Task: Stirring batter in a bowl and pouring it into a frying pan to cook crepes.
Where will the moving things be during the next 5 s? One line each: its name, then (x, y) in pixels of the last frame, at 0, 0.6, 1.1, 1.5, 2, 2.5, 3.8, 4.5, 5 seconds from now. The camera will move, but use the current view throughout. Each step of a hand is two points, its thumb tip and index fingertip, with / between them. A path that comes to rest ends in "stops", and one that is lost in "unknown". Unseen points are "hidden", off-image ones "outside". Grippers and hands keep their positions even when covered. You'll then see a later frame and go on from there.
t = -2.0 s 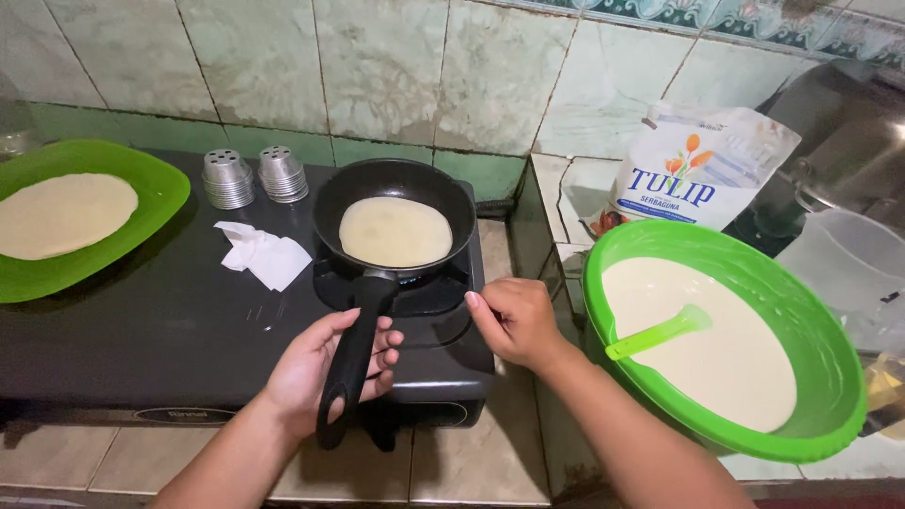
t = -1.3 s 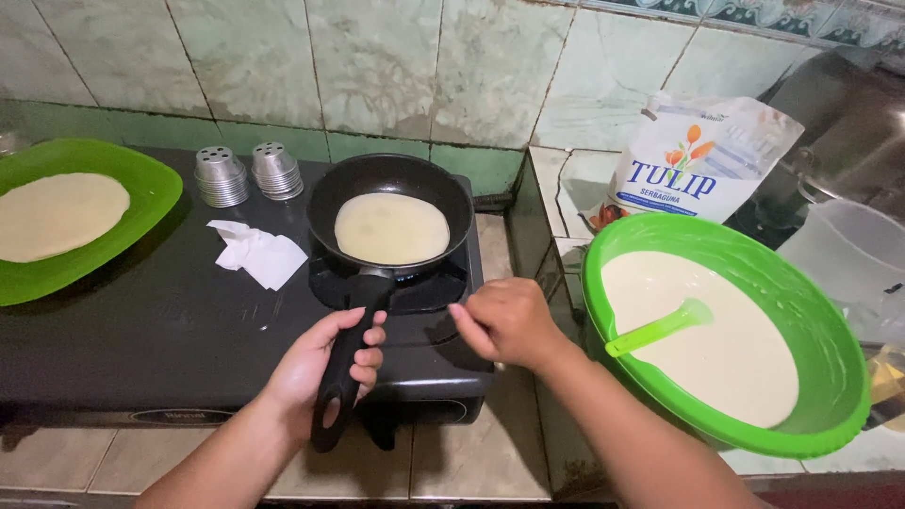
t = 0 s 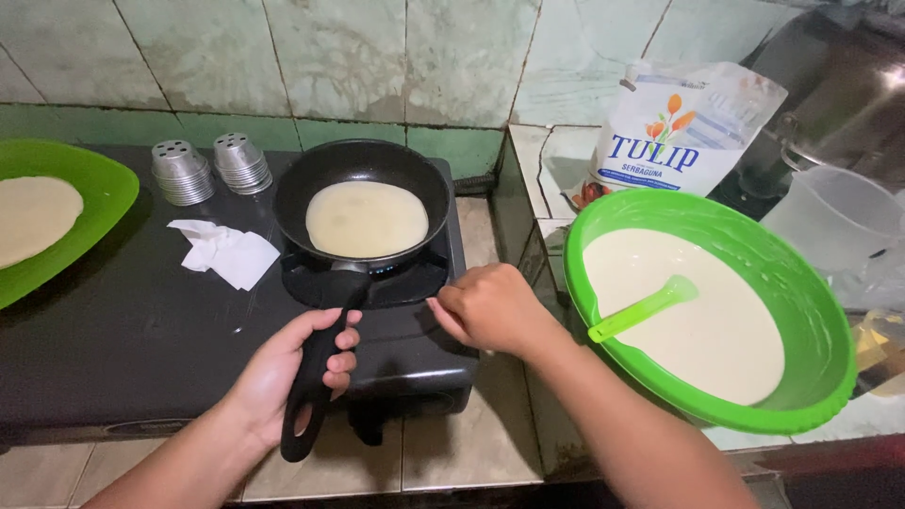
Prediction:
left hand: (331, 312)/(353, 318) (332, 312)/(354, 319) (332, 313)/(354, 319) (332, 313)/(354, 320) (332, 313)/(355, 319) (332, 313)/(354, 319) (333, 315)/(355, 320) (315, 310)/(355, 341) (231, 238)/(250, 258)

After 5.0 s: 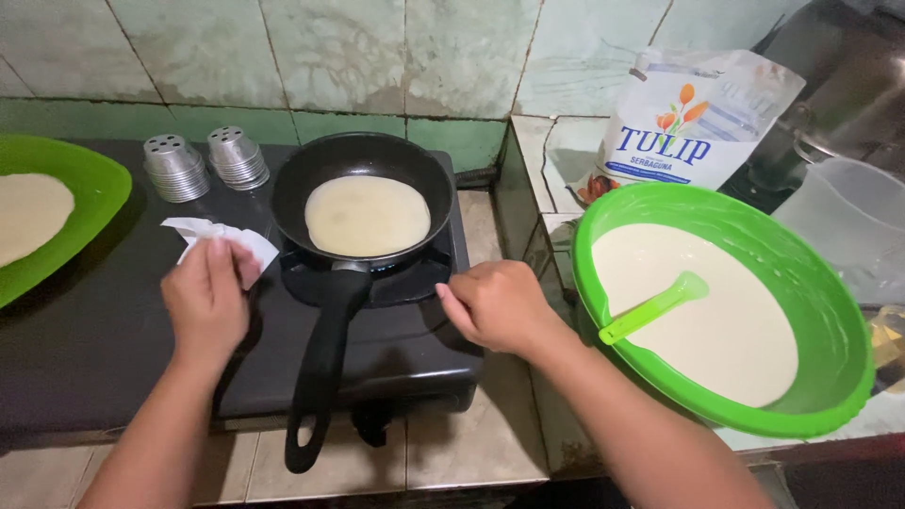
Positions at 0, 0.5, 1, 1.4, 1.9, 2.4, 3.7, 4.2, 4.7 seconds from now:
crumpled white tissue: (223, 243) (228, 250) (194, 222) (302, 219) (429, 275) (444, 284) (210, 249) (132, 230) (132, 230)
left hand: (228, 239)/(248, 258) (253, 249)/(204, 220) (204, 234)/(201, 228) (294, 251)/(306, 242) (431, 295)/(426, 282) (433, 299)/(446, 271) (214, 249)/(182, 217) (205, 151)/(195, 112) (200, 157)/(196, 130)
right hand: (441, 291)/(468, 303) (448, 269)/(463, 271) (454, 261)/(464, 263) (426, 291)/(444, 233) (460, 287)/(439, 265) (466, 275)/(473, 263) (479, 248)/(493, 218) (473, 248)/(491, 219) (475, 251)/(489, 247)

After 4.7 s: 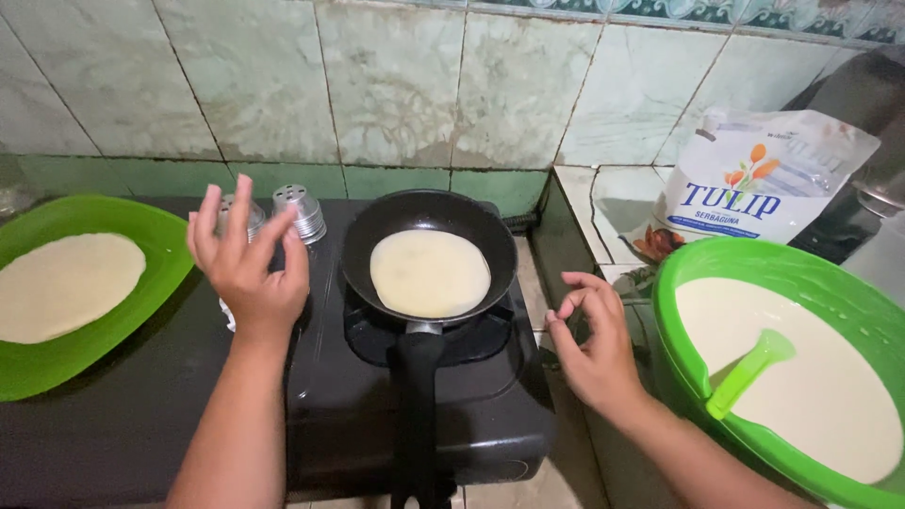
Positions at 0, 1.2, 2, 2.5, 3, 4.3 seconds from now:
left hand: (292, 231)/(292, 207) (304, 241)/(319, 232) (304, 245)/(312, 245) (295, 230)/(301, 221) (295, 233)/(295, 214) (302, 236)/(305, 217)

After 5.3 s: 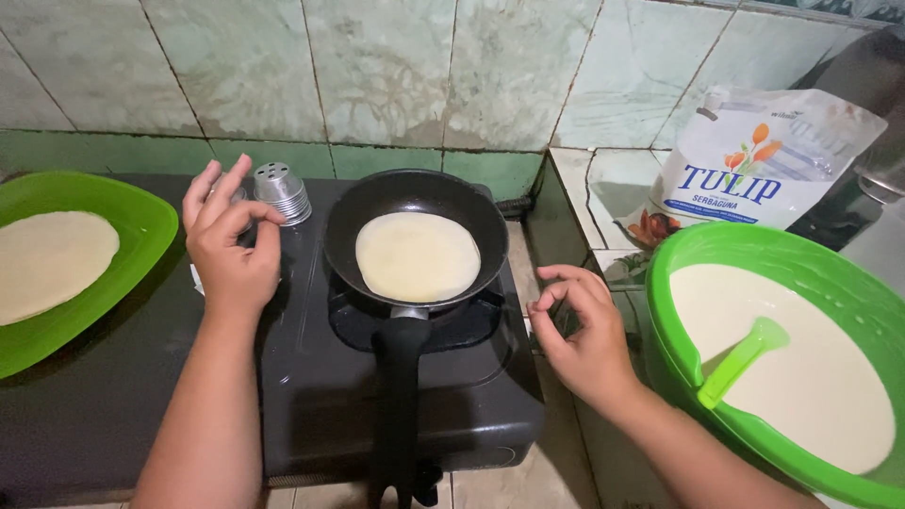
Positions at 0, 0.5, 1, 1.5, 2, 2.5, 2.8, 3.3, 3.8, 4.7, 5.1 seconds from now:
black frying pan: (414, 247) (414, 247) (414, 247) (414, 247) (414, 247) (414, 247) (414, 247) (414, 247) (414, 247) (354, 227) outside
thin round crepe: (417, 257) (417, 257) (417, 257) (417, 257) (417, 257) (417, 257) (417, 257) (417, 257) (417, 257) (365, 242) outside
left hand: (265, 222)/(274, 220) (272, 221)/(281, 217) (274, 223)/(281, 217) (277, 222)/(283, 214) (277, 218)/(284, 212) (265, 214)/(281, 208) (263, 213)/(280, 207) (225, 211)/(237, 227) (328, 266)/(325, 323) (299, 399)/(290, 429) outside
right hand: (535, 309)/(548, 310) (534, 309)/(551, 309) (529, 310)/(544, 310) (539, 300)/(556, 301) (536, 303)/(556, 304) (536, 304)/(554, 306) (536, 304)/(554, 307) (533, 302)/(556, 304) (549, 301)/(560, 303) (566, 298)/(574, 299) (554, 303)/(563, 303)

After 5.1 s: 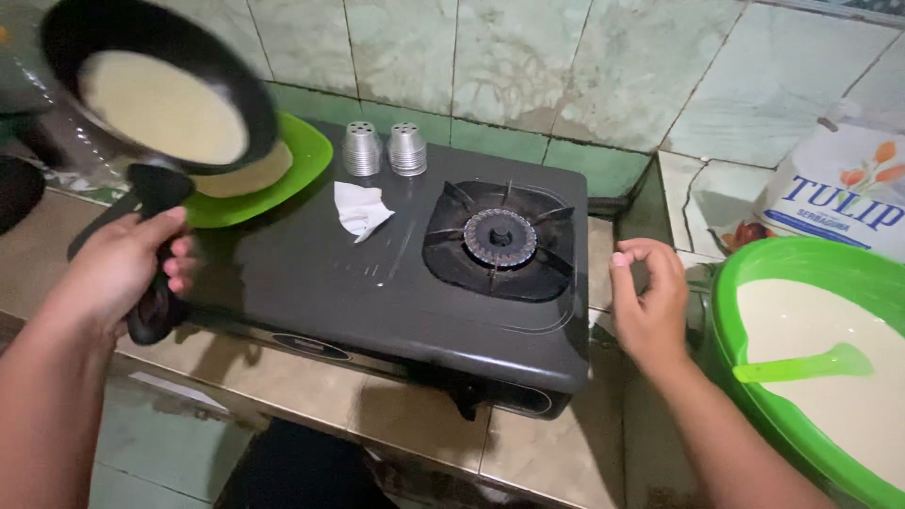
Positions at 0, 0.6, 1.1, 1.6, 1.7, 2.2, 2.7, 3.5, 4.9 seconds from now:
black frying pan: (158, 92) (157, 102) (153, 64) (365, 86) (436, 119) (601, 212) (605, 244) (605, 255) (619, 251)
thin round crepe: (163, 107) (203, 142) (231, 167) (231, 167) (231, 167) hidden hidden hidden hidden
green plastic ladle: (802, 368) (802, 368) (802, 368) (802, 368) (802, 368) (795, 361) (837, 360) outside outside
left hand: (181, 216)/(188, 231) (144, 237)/(110, 236) (138, 213)/(97, 209) (330, 258)/(312, 267) (370, 278)/(356, 288) (529, 333)/(509, 351) (543, 343)/(515, 367) (533, 348)/(511, 368) (546, 354)/(522, 372)
right hand: (620, 259)/(628, 262) (610, 258)/(621, 262) (605, 264)/(616, 266) (615, 321)/(631, 301) (670, 336)/(698, 302) (765, 390)/(765, 359) (777, 387)/(778, 362) outside outside

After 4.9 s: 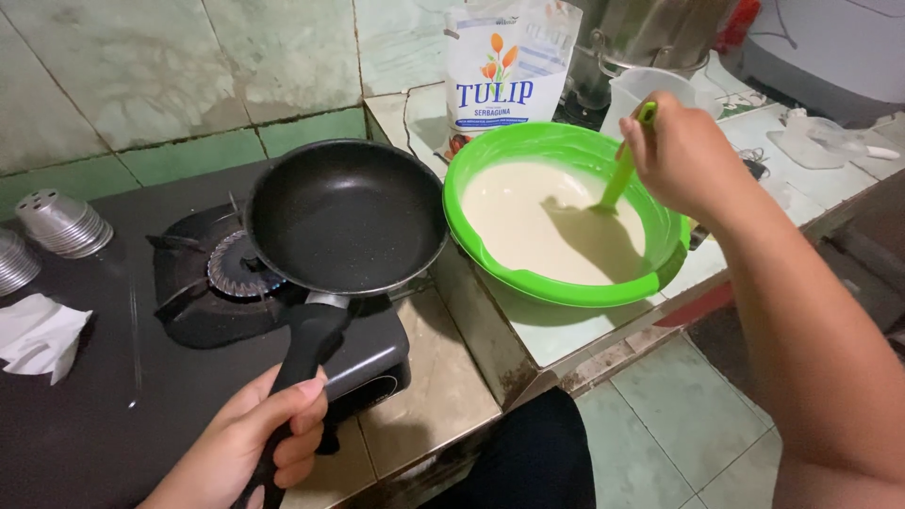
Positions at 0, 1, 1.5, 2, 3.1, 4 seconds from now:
green plastic ladle: (624, 167) (608, 161) (570, 174) (635, 202) (626, 182) (631, 142)
right hand: (619, 126)/(642, 131) (633, 114)/(633, 133) (603, 141)/(600, 154) (669, 148)/(663, 163) (707, 130)/(696, 136) (728, 94)/(711, 98)

